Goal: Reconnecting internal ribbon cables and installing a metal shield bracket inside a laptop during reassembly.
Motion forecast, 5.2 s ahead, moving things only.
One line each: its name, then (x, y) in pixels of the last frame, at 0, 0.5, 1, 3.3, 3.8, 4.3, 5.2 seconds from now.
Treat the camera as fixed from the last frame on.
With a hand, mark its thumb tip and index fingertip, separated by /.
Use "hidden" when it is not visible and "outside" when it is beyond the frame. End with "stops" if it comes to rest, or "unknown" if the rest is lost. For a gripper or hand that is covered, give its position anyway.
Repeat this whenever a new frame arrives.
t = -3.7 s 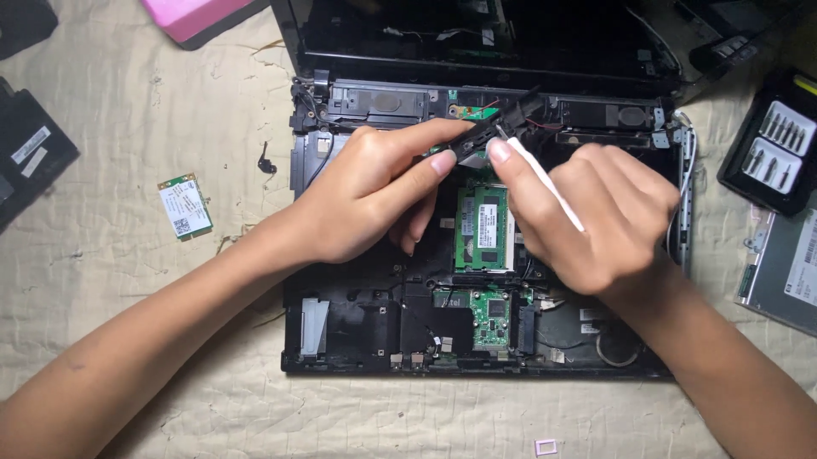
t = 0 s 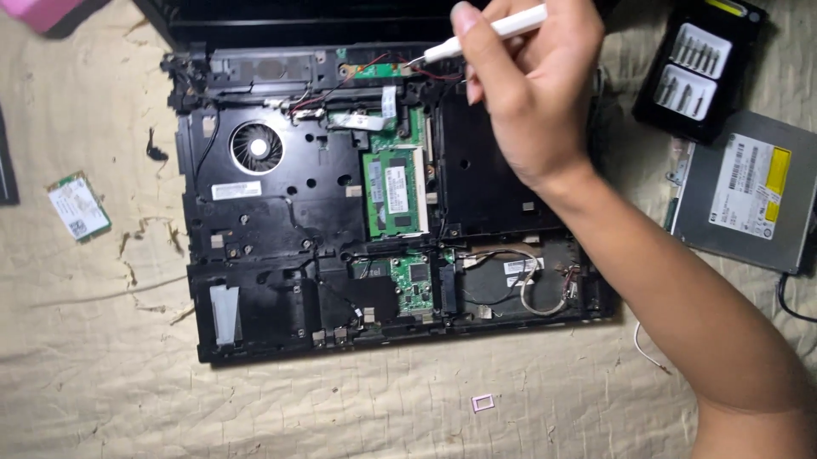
white precision screwdriver: (485, 33) (466, 46) (586, 16) hidden hidden hidden (457, 126)
black palmrest panel with metal touchpad bracket and foil: hidden hidden (339, 225) (373, 184) (368, 179) (326, 147) (370, 166)
right hand: (459, 7)/(484, 39) (453, 10)/outside (550, 1)/outside outside/(629, 424) unknown

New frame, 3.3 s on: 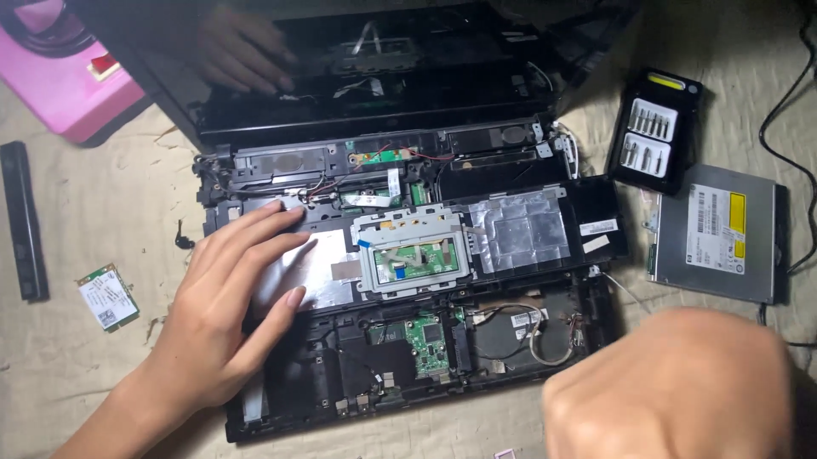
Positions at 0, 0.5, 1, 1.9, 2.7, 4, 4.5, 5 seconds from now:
white precision screwdriver: hidden hidden hidden (476, 196) hidden (472, 205) (468, 199) (396, 259)
black palmrest panel with metal touchpad bracket and foil: (415, 252) (414, 251) (404, 240) (413, 239) (430, 245) stops
left hand: (297, 293)/(305, 238) (281, 292)/(294, 256) (329, 378)/(304, 362) (385, 344)/(402, 279) (380, 341)/(403, 279) (378, 341)/(403, 280) (376, 341)/(400, 282) (327, 309)/(303, 313)

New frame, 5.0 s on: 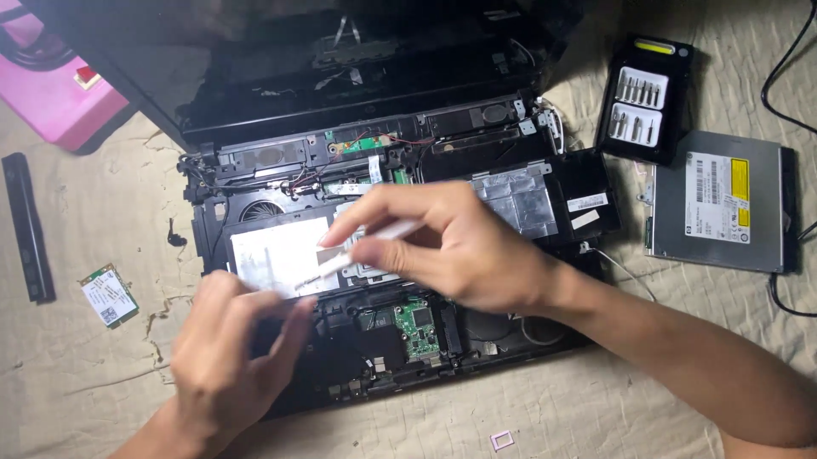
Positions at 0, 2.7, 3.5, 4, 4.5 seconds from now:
white precision screwdriver: (360, 251) (418, 166) (412, 171) (406, 163) (403, 172)
right hand: (354, 254)/(330, 244) (386, 169)/(386, 169) (381, 174)/(381, 174) (377, 175)/(383, 169) (374, 176)/(386, 178)

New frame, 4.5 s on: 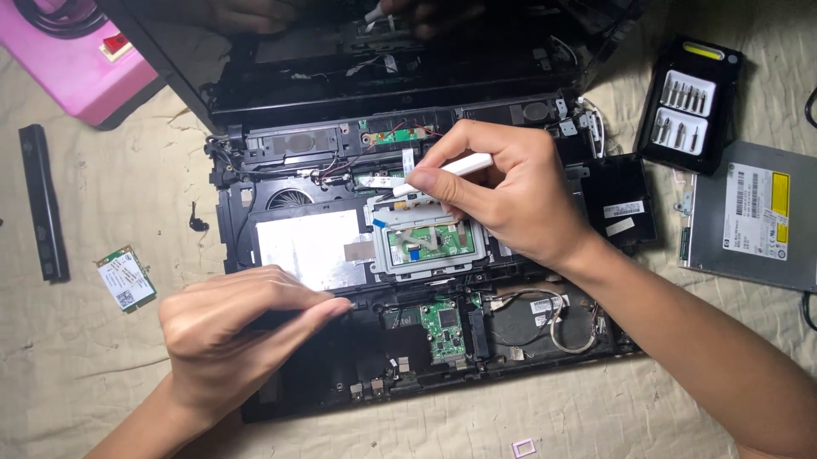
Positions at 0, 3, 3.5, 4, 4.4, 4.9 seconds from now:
white precision screwdriver: (442, 175) (472, 193) (474, 190) (471, 191) (462, 178) (485, 160)
right hand: (411, 178)/(422, 180) (441, 170)/(449, 170) (441, 167)/(449, 168) (441, 162)/(448, 171) (425, 180)/(442, 177) (447, 168)/(463, 160)

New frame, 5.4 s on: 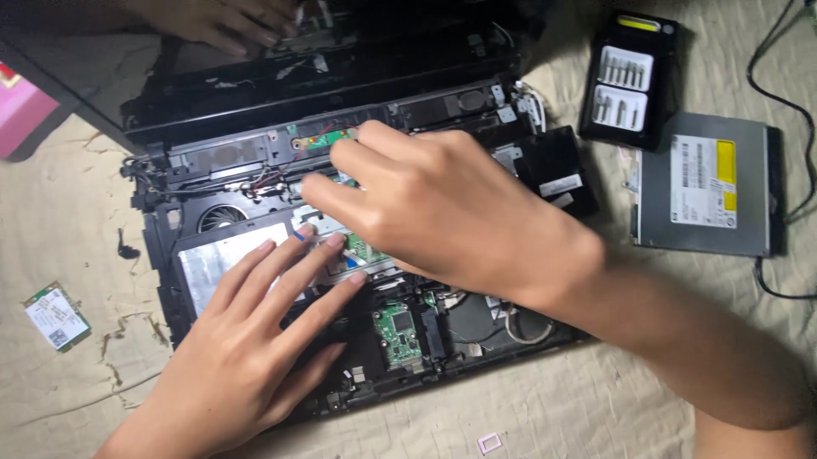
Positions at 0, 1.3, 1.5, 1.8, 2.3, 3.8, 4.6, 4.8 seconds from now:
right hand: (364, 167)/(354, 197) (384, 178)/(343, 164) (365, 168)/(337, 163) (383, 180)/(348, 164) (335, 176)/(349, 163) (346, 183)/(369, 170) (402, 182)/(382, 188) (367, 197)/(304, 165)

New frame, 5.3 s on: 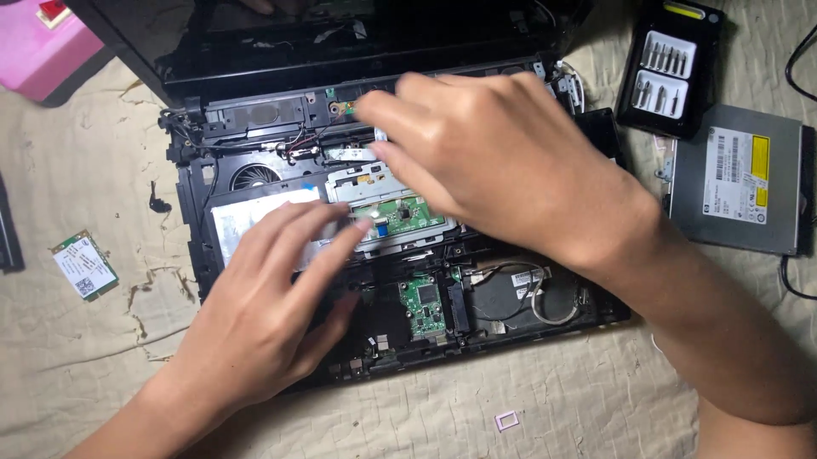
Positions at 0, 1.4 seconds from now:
black palmrest panel with metal touchpad bracket and foil: (396, 209) (389, 186)
left hand: (353, 292)/(364, 221) (325, 263)/(289, 195)
right hand: (383, 148)/(382, 121) (315, 232)/(344, 228)

